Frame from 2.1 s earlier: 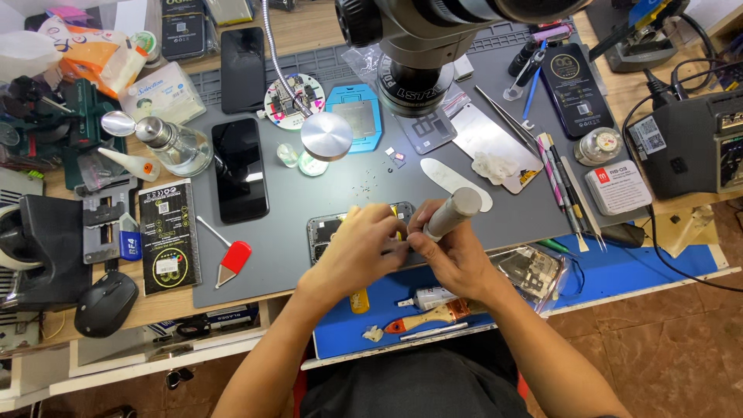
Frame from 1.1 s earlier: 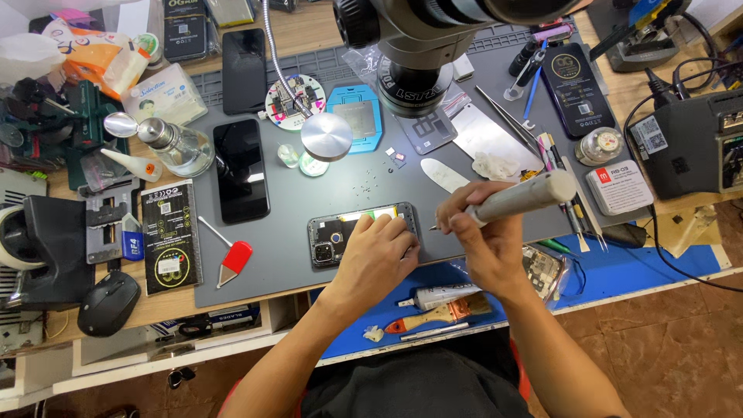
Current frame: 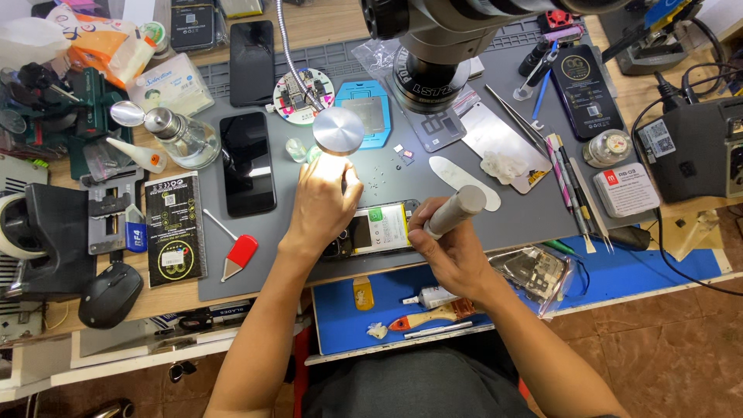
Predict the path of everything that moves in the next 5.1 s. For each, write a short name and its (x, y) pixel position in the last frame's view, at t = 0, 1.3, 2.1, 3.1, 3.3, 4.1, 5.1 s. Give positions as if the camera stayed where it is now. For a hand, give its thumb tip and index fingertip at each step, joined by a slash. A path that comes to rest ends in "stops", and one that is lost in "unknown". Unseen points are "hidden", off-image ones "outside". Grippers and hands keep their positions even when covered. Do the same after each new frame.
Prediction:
opened smartphone with exposed battery: (369, 230) (371, 229) (379, 227) (364, 229) (364, 229) (372, 230) (388, 237)
silver electric screwdriver: (450, 214) (443, 225) (444, 161) (433, 186) (434, 186) (500, 176) (441, 187)
left hand: (351, 171)/(350, 176) (412, 253)/(399, 248) (355, 179)/(366, 171) (402, 224)/(395, 223) (403, 224)/(397, 223) (409, 222)/(402, 222) (438, 186)/(452, 172)
right hand: (413, 232)/(420, 220) (418, 237)/(422, 223) (409, 177)/(417, 169) (406, 199)/(412, 184) (404, 200)/(411, 184) (454, 187)/(464, 172) (635, 279)/(629, 263)

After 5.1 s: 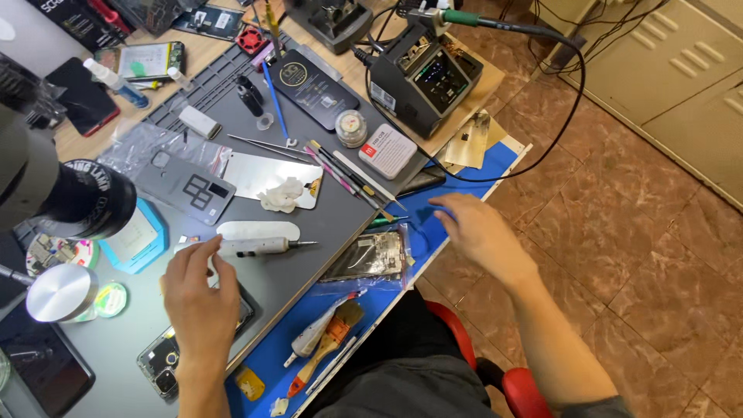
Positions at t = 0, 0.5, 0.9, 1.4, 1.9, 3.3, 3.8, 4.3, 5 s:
opened smartphone with exposed battery: (195, 341) (195, 341) (195, 341) (179, 343) (184, 343) (183, 345) (182, 345) (181, 346) (177, 348)
black rotary tool with thin metal rod: (420, 182) (412, 200) (466, 223) (335, 294) (334, 321) (324, 347) (308, 358) (323, 346) (310, 357)
left hand: (215, 260)/(220, 239) (248, 278)/(244, 258) (184, 330)/(168, 308) (206, 349)/(182, 326) (176, 396)/(125, 354) (167, 414)/(103, 372) stops
right hand: (436, 215)/(431, 202) (411, 213)/(422, 185) (481, 241)/(468, 207) (328, 315)/(333, 284) (323, 336)/(337, 304) (313, 361)/(328, 330) (298, 376)/(311, 340) (314, 362)/(326, 323) (302, 376)/(311, 331)

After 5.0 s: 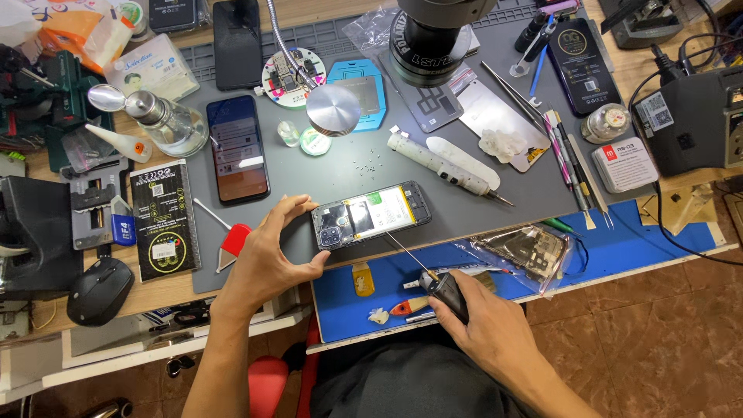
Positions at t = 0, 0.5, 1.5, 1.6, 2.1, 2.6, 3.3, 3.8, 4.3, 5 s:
black rotary tool with thin metal rod: (447, 295) (437, 296) (417, 297) (415, 297) (404, 297) (401, 294) (483, 256) (487, 251) (492, 252) (494, 265)
left hand: (327, 260)/(309, 199) (325, 260)/(308, 200) (325, 260)/(308, 200) (326, 260)/(308, 200) (326, 260)/(308, 202) (325, 263)/(307, 201) (378, 245)/(369, 196) (395, 235)/(390, 176) stops
right hand: (434, 306)/(451, 274) (423, 309)/(441, 273) (399, 312)/(419, 289) (396, 312)/(417, 289) (390, 313)/(406, 280) (387, 306)/(398, 278) (469, 265)/(488, 245) (474, 262)/(489, 233) (475, 265)/(490, 234) (483, 279)/(495, 243)

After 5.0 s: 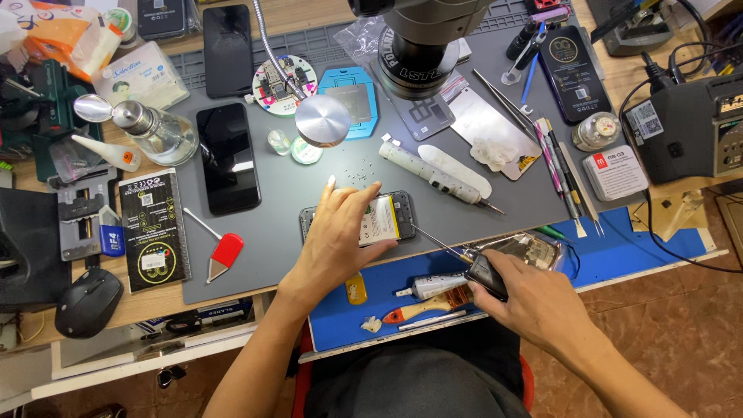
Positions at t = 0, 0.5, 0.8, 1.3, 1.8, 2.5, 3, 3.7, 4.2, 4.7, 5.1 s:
opened smartphone with exposed battery: (361, 222) (362, 222) (361, 221) (362, 221) (359, 231) (354, 232) (376, 234) stops
black rotary tool with thin metal rod: (485, 274) (470, 269) (481, 277) (471, 278) (464, 263) (470, 274) (470, 258) (474, 254) (467, 260) (454, 265) (446, 267)
left hand: (392, 242)/(377, 185) (392, 242)/(377, 187) (392, 242)/(376, 186) (392, 247)/(379, 190) (389, 259)/(382, 199) (380, 262)/(377, 199) (409, 258)/(394, 197) (337, 278)/(319, 208) (340, 286)/(322, 220) stops
right hand: (474, 288)/(486, 251) (460, 281)/(472, 250) (470, 288)/(483, 258) (460, 290)/(476, 258) (451, 274)/(471, 252) (459, 285)/(472, 256) (458, 268)/(480, 253) (460, 268)/(482, 240) (455, 272)/(477, 248) (442, 276)/(461, 253) (432, 280)/(453, 249)

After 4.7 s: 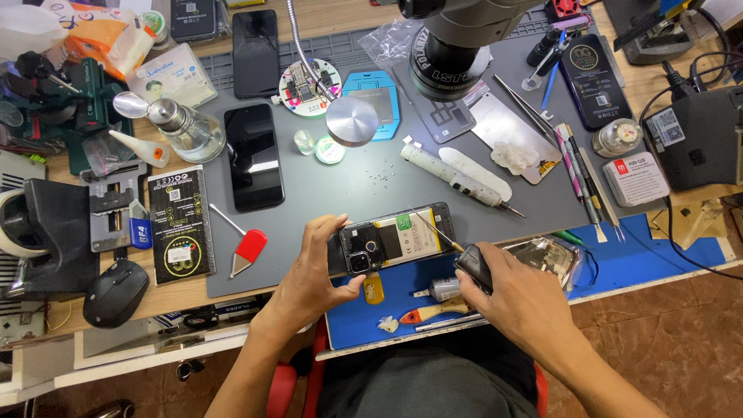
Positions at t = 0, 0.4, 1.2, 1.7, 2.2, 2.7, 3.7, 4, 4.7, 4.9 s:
black rotary tool with thin metal rod: (472, 266) (464, 267) (446, 269) (434, 271) (424, 271) (417, 272) (414, 280) (416, 282) (415, 272) (416, 274)
left hand: (361, 283)/(346, 219) (360, 284)/(346, 219) (360, 283)/(346, 219) (361, 282)/(346, 219) (360, 281)/(344, 220) (361, 276)/(335, 217) (361, 273)/(329, 216) stops
right hand: (461, 277)/(480, 254) (451, 279)/(472, 250) (435, 282)/(453, 250) (422, 287)/(441, 251) (413, 286)/(431, 252) (405, 286)/(423, 258) (405, 297)/(420, 263) (405, 300)/(423, 273) (405, 288)/(419, 261) (405, 291)/(418, 261)

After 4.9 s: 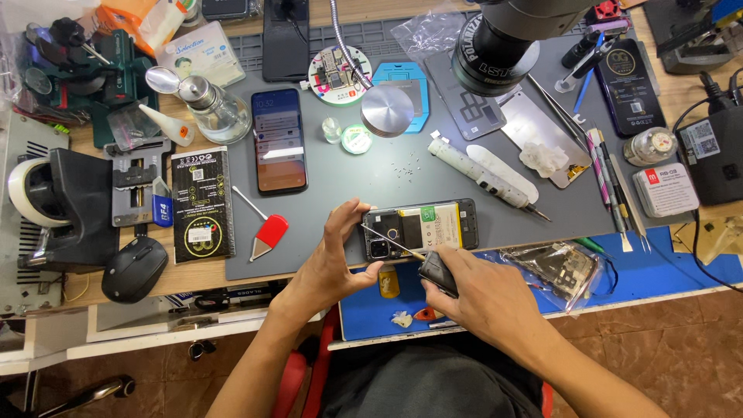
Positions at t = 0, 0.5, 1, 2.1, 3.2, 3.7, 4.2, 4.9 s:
opened smartphone with exposed battery: (420, 230) (420, 230) (426, 237) (362, 202) (354, 195) (356, 196) (360, 200) (361, 201)
black rotary tool with thin metal rod: (437, 271) (446, 275) (499, 275) (466, 282) (462, 289) (462, 285) (459, 283) (448, 281)
left hand: (382, 270)/(356, 202) (383, 272)/(358, 203) (391, 234)/(390, 207) (376, 219)/(364, 183) (368, 211)/(356, 177) (371, 213)/(360, 183) (371, 212)/(364, 181) (325, 187)/(373, 181)
right hand: (425, 287)/(440, 258) (437, 291)/(448, 262) (488, 284)/(489, 255) (455, 295)/(462, 259) (452, 304)/(457, 275) (454, 302)/(456, 269) (452, 299)/(451, 262) (441, 297)/(441, 258)

